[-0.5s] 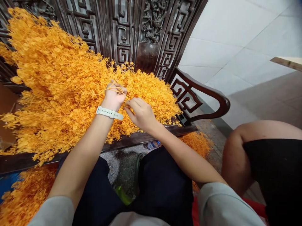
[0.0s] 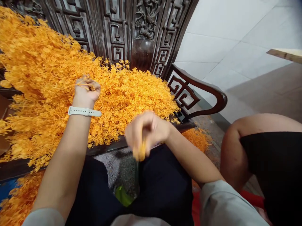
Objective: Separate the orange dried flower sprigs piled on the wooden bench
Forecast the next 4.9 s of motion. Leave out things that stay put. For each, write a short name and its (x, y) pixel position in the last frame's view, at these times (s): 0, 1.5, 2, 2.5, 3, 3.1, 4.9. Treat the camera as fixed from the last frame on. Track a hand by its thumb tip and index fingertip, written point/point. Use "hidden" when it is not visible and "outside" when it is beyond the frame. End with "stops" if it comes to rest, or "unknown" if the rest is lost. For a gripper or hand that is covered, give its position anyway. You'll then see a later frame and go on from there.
branched orange dried flower sprig: hidden hidden hidden (122, 55) (128, 42) (135, 40) outside

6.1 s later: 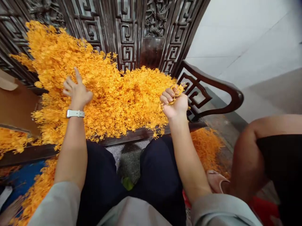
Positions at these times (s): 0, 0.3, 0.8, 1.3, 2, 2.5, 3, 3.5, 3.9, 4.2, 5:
branched orange dried flower sprig: (170, 100) (160, 103) (144, 98) (130, 101) (134, 97) (134, 97) (128, 93) (133, 101) (134, 95) (129, 94) (125, 93)
left hand: (89, 92)/(73, 68) (81, 84)/(65, 53) (142, 101)/(141, 96) (124, 100)/(120, 104) (130, 94)/(131, 100) (129, 97)/(127, 102) (122, 93)/(122, 98) (127, 103)/(124, 107) (126, 98)/(123, 101) (125, 92)/(126, 98) (122, 95)/(119, 99)
right hand: (171, 84)/(177, 94) (159, 86)/(164, 95) (146, 87)/(146, 89) (173, 87)/(172, 94) (145, 87)/(144, 88) (140, 98)/(143, 100) (150, 86)/(143, 91) (132, 112)/(137, 115) (143, 115)/(148, 122) (153, 95)/(153, 96) (160, 117)/(150, 120)

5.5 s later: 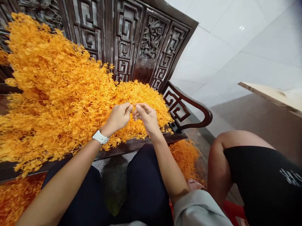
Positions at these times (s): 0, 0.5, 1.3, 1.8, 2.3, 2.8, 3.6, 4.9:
branched orange dried flower sprig: (134, 108) (131, 115) (140, 112) (143, 114) (123, 104) (140, 109) (126, 102) (136, 117)
left hand: (132, 108)/(128, 115) (128, 105)/(127, 110) (144, 112)/(137, 115) (147, 112)/(143, 116) (122, 104)/(123, 94) (130, 114)/(135, 113) (125, 98)/(128, 102) (139, 110)/(134, 111)
right hand: (138, 106)/(137, 107) (126, 134)/(130, 133) (141, 110)/(141, 111) (148, 104)/(149, 108) (122, 168)/(124, 162) (140, 111)/(139, 106) (150, 113)/(140, 116) (133, 118)/(136, 120)

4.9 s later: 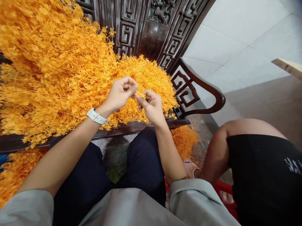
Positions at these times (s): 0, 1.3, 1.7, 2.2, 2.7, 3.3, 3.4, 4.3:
branched orange dried flower sprig: (139, 95) (133, 90) (143, 100) (156, 102) (118, 81) (137, 85) (142, 85) (128, 73)
left hand: (143, 87)/(136, 89) (130, 76)/(127, 76) (141, 106)/(132, 107) (154, 109)/(141, 116) (114, 60)/(104, 82) (138, 83)/(120, 93) (145, 86)/(125, 95) (127, 68)/(122, 79)
right hand: (135, 95)/(138, 99) (145, 89)/(140, 93) (160, 87)/(153, 96) unknown

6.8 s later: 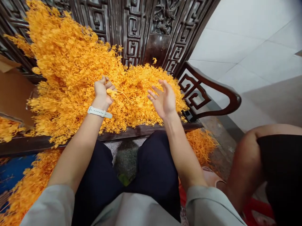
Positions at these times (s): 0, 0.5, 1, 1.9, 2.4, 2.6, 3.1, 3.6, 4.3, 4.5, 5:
branched orange dried flower sprig: (118, 94) (120, 100) (118, 90) (125, 100) (128, 93) (137, 95) (134, 98) (121, 94) (133, 97) (111, 91) (117, 97)
left hand: (104, 70)/(106, 80) (109, 79)/(110, 82) (99, 67)/(106, 80) (126, 79)/(123, 85) (122, 71)/(121, 81) (137, 81)/(132, 87) (132, 83)/(131, 89) (112, 68)/(112, 77) (128, 79)/(126, 84) (101, 65)/(101, 75) (107, 64)/(108, 73)
right hand: (171, 75)/(152, 77) (129, 112)/(130, 117) (142, 89)/(142, 69) (133, 112)/(133, 121) (165, 84)/(162, 75) (155, 90)/(153, 80) (129, 110)/(133, 111) (208, 195)/(169, 171) (132, 104)/(135, 111) (159, 189)/(151, 183) (125, 108)/(132, 119)

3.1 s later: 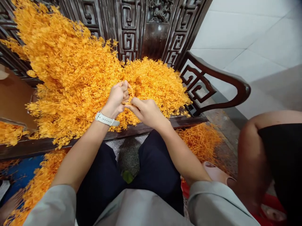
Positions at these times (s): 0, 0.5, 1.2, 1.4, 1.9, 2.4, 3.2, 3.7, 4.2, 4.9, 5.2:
branched orange dried flower sprig: (130, 95) (118, 92) (129, 94) (107, 90) (112, 95) (71, 97) (110, 96) (94, 99) (87, 97) (118, 92) (102, 79)
left hand: (128, 79)/(127, 86) (106, 65)/(106, 75) (123, 76)/(122, 81) (94, 63)/(95, 73) (99, 61)/(100, 71) (58, 64)/(58, 76) (111, 71)/(98, 81) (94, 66)/(88, 86) (91, 70)/(84, 85) (118, 74)/(107, 85) (106, 66)/(100, 75)
right hand: (125, 109)/(131, 109) (208, 203)/(166, 173) (127, 102)/(132, 110) (157, 192)/(148, 186) (119, 107)/(129, 117) (136, 102)/(123, 109) (168, 76)/(157, 90) (141, 86)/(150, 79) (191, 78)/(174, 89) (130, 106)/(140, 115) (118, 157)/(125, 155)

